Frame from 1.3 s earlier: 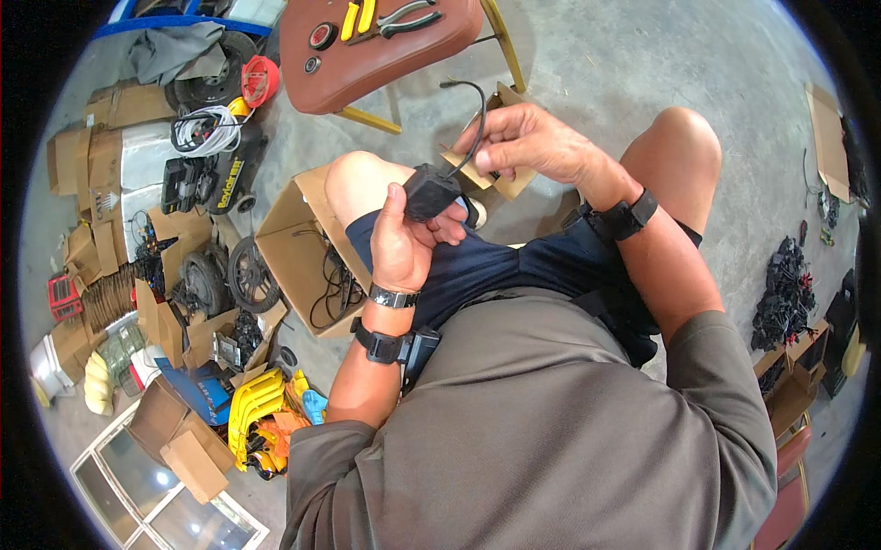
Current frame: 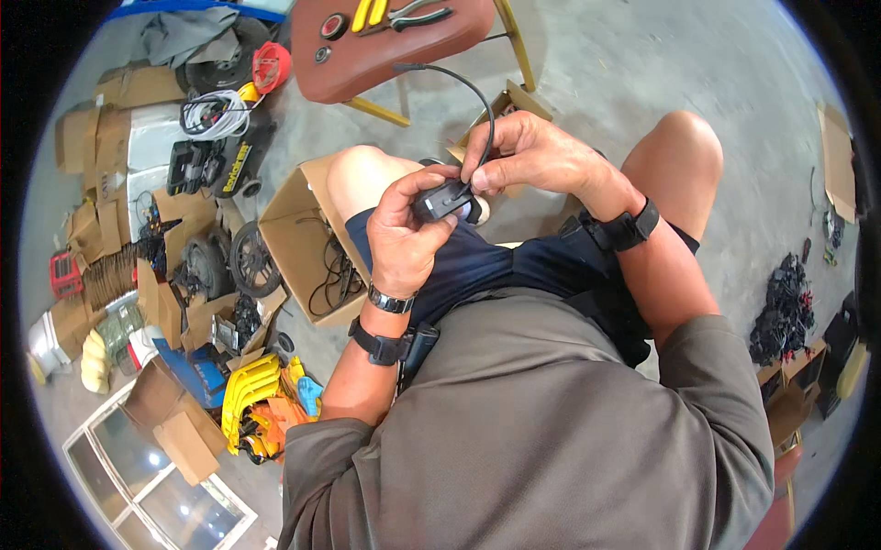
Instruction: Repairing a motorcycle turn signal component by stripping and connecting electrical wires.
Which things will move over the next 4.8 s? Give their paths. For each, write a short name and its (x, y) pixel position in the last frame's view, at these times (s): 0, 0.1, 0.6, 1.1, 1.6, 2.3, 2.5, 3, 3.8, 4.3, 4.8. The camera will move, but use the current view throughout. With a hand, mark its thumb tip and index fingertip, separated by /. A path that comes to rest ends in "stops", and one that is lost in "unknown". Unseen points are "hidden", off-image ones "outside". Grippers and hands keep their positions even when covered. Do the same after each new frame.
black turn signal unit with cable: (443, 201) (441, 205) (450, 199) (448, 187) (454, 191) (449, 188) (448, 187) (457, 191) (481, 196) (456, 192) (478, 210)
left hand: (457, 219)/(441, 177) (452, 223)/(435, 181) (450, 218)/(448, 166) (442, 209)/(449, 155) (454, 212)/(455, 157) (463, 205)/(444, 160) (464, 203)/(444, 159) (472, 210)/(457, 165) (446, 173)/(440, 155) (441, 168)/(444, 157) (469, 185)/(469, 171)
right hand: (479, 182)/(471, 181) (472, 181)/(464, 181) (475, 151)/(471, 156) (468, 130)/(474, 142) (468, 136)/(471, 144) (468, 140)/(459, 145) (469, 139)/(466, 147) (464, 149)/(472, 156) (461, 175)/(492, 171) (474, 213)/(493, 195) (468, 145)/(459, 154)

